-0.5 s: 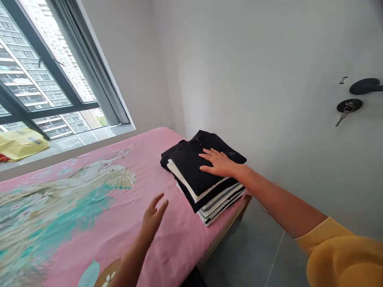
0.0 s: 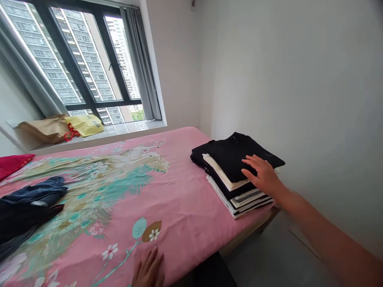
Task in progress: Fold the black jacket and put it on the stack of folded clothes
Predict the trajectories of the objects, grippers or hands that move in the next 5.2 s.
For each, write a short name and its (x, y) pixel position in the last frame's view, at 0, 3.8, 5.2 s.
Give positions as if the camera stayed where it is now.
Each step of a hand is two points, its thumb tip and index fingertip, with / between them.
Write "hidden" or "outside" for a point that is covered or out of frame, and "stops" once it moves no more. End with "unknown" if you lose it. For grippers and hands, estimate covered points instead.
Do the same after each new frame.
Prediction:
left hand: (157, 274)/(162, 256) outside unknown
right hand: (243, 170)/(241, 163) (224, 267)/(225, 271) (195, 253)/(195, 257)

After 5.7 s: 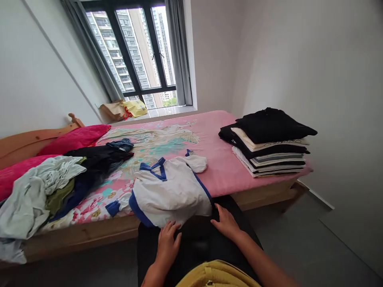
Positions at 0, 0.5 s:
left hand: (180, 233)/(182, 225) (194, 241)/(191, 221)
right hand: (213, 218)/(214, 205) (206, 209)/(201, 213)

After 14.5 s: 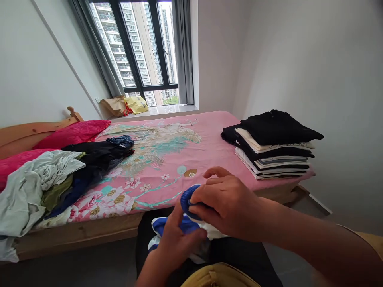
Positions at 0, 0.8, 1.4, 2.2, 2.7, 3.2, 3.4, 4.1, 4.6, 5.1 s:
white and blue long-sleeved shirt: (191, 227) (194, 232) (198, 231) (192, 221) (196, 233) (199, 242) (198, 245) (201, 245) (205, 243) (202, 233)
left hand: (202, 227)/(196, 206) (186, 221)/(193, 218) (193, 230)/(197, 237) (139, 197)/(137, 201) unknown
right hand: (194, 202)/(199, 205) (211, 222)/(210, 222) (219, 213)/(218, 215) (216, 199)/(213, 196) unknown

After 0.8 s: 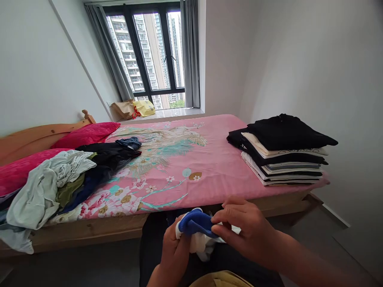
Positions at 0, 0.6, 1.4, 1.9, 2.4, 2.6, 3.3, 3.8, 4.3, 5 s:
white and blue long-sleeved shirt: (199, 235) (203, 234) (197, 224) (201, 237) (204, 246) (203, 250) (206, 249) (210, 247) (207, 237) (208, 237)
left hand: (192, 223)/(199, 220) (198, 232)/(202, 240) (146, 196)/(144, 201) unknown
right hand: (217, 225)/(216, 225) (225, 217)/(224, 219) (222, 203)/(219, 199) unknown

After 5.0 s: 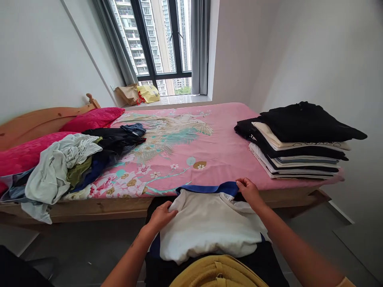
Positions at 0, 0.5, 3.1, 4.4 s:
white and blue long-sleeved shirt: (209, 223) (201, 228) (206, 154) (207, 167)
left hand: (176, 209)/(175, 207) (173, 203)/(176, 204) (166, 188)/(164, 191) (167, 198)/(167, 201)
right hand: (235, 181)/(236, 182) (202, 198)/(197, 192) (239, 179)/(246, 176) (283, 229)/(280, 228)

